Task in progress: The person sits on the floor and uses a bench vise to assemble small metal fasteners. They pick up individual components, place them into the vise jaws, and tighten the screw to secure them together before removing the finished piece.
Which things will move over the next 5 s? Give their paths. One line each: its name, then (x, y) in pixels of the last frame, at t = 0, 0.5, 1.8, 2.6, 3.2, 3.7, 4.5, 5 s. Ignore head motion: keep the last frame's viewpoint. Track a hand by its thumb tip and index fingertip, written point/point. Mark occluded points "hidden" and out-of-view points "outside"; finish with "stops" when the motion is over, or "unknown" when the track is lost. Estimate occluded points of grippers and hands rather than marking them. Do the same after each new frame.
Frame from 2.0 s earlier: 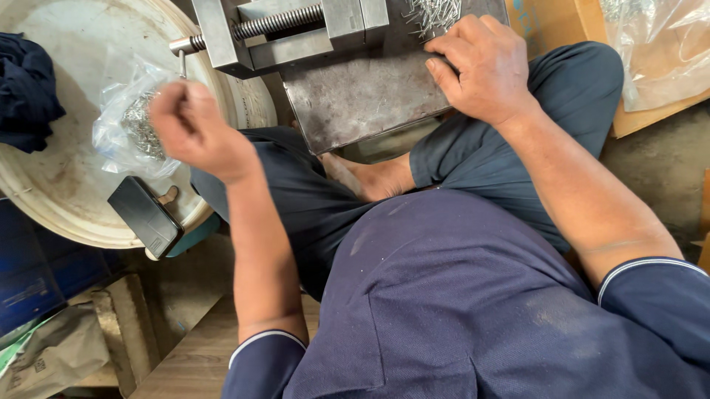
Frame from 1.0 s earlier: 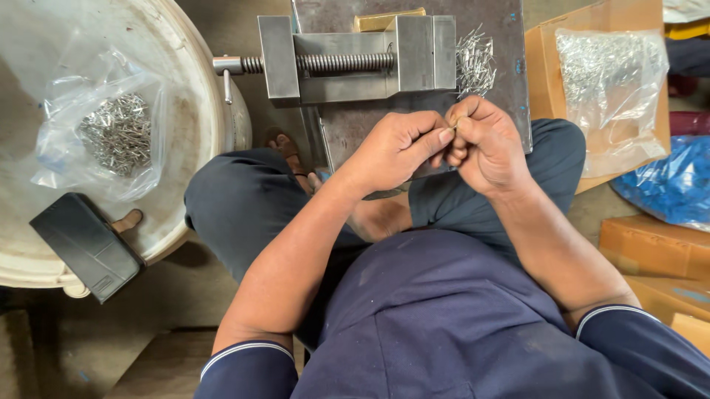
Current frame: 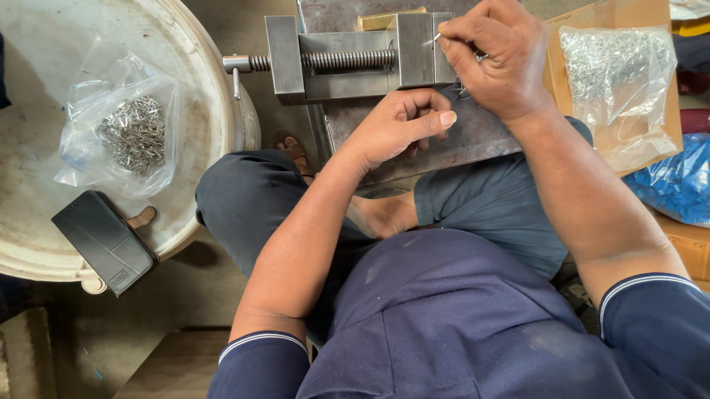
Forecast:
small bent metal pin: hidden hidden hidden hidden (463, 112) (484, 96) (461, 110) (457, 119)
left hand: (453, 117)/(448, 125) (455, 116)/(450, 126) (447, 120)/(446, 118) (446, 116)/(444, 112) (463, 123)/(457, 118) (457, 123)/(453, 112) (458, 119)/(457, 107) (450, 119)/(446, 135)
right hand: (450, 36)/(449, 32) (457, 38)/(455, 30) (498, 117)/(499, 99) (479, 117)/(483, 114) (471, 118)/(475, 109) (489, 93)/(489, 98) (482, 99)/(478, 111) (466, 120)/(465, 118)

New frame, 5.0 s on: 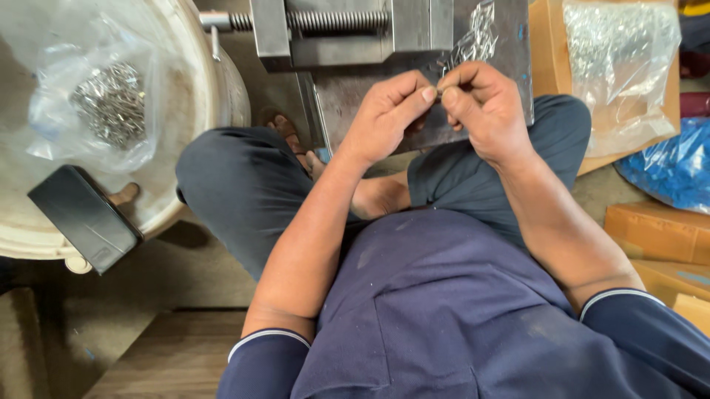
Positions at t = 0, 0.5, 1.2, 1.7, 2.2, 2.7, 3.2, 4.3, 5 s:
small bent metal pin: (438, 91) outside (433, 1) hidden hidden hidden hidden hidden hidden
small bent metal pin: hidden hidden hidden (421, 74) outside outside hidden hidden hidden
left hand: (431, 90)/(427, 108) (427, 80)/(422, 102) (421, 75)/(420, 95) (409, 70)/(413, 89) (414, 72)/(425, 79) (418, 74)/(428, 78) (409, 76)/(417, 80) (171, 6)/(199, 12) outside/(225, 29)
right hand: (448, 92)/(447, 90) (466, 1)/outside (454, 3)/outside (428, 75)/(431, 65) outside outside (436, 98)/(448, 69) (467, 94)/(467, 83) (462, 91)/(465, 81)

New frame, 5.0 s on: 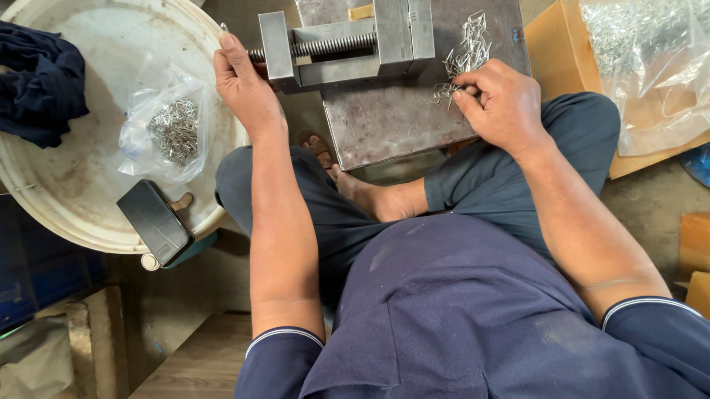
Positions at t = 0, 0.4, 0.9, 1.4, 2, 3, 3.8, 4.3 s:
left hand: (225, 43)/(250, 63) (232, 31)/(228, 26) (222, 34)/(249, 50) (232, 43)/(246, 54) (233, 39)/(247, 48) (234, 39)/(248, 38) (228, 53)/(234, 43) (317, 102)/(306, 94)
right hand: (457, 95)/(459, 85) (458, 95)/(462, 88) (457, 95)/(461, 89) (460, 96)/(464, 89) (459, 94)/(463, 86) (457, 94)/(461, 86) (455, 95)/(457, 90) (445, 110)/(445, 102)

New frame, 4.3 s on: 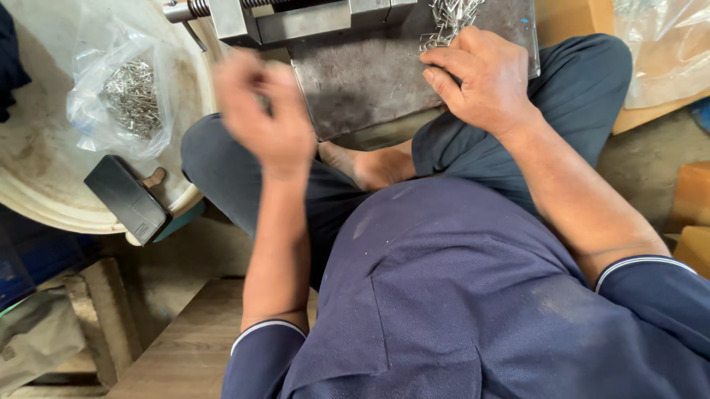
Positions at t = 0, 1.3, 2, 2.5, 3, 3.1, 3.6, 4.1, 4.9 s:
small bent metal pin: hidden (426, 71) outside (401, 56) outside outside hidden hidden hidden
left hand: (277, 67)/(262, 59) (414, 76)/(413, 42) (397, 65)/(402, 51) (392, 66)/(405, 74) (394, 61)/(403, 53) (394, 60)/(403, 52) (394, 65)/(398, 54) (410, 62)/(405, 56) (419, 61)/(412, 47)
right hand: (432, 71)/(432, 61) (433, 76)/(436, 62) outside (408, 45)/(416, 38) outside outside outside (473, 38)/(469, 32) (439, 35)/(445, 32)

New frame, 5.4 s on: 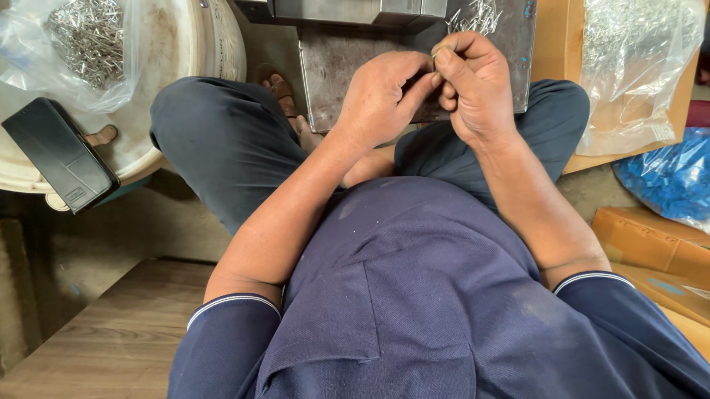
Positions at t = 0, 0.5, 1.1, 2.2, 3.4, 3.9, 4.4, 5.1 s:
small bent metal pin: (435, 62) (438, 66) outside hidden hidden hidden hidden hidden
small bent metal pin: hidden hidden hidden hidden (464, 56) (433, 64) (434, 68) outside
left hand: (438, 78)/(434, 68) (435, 83)/(427, 83) (442, 82)/(437, 58) (434, 73)/(432, 59) (437, 77)/(434, 54) (434, 73)/(435, 61) (434, 77)/(424, 79) (440, 78)/(438, 72)
right hand: (445, 53)/(446, 50) (445, 69)/(450, 61) outside outside/(493, 9) (468, 56)/(472, 57) (452, 58)/(450, 64) (442, 69)/(447, 63) outside

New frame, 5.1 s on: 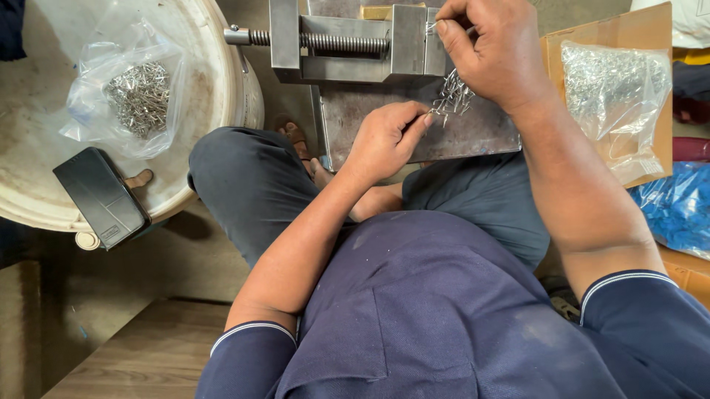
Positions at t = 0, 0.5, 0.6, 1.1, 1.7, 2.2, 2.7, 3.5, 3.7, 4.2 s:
small bent metal pin: hidden hidden hidden (422, 109) (432, 34) stops
left hand: (430, 121)/(428, 116) (430, 119)/(430, 115) (430, 119)/(430, 115) (423, 119)/(425, 115) (429, 119)/(427, 106) (432, 122)/(430, 108) (427, 118)/(423, 108) (237, 34)/(244, 28) (236, 31)/(245, 26) (241, 28)/(241, 22)
right hand: (450, 26)/(448, 22) (444, 31)/(441, 27) (444, 33)/(440, 28) (428, 112)/(430, 103) (446, 34)/(449, 35) (448, 29)/(449, 28) (445, 29)/(445, 29) (433, 28)/(440, 32) stops

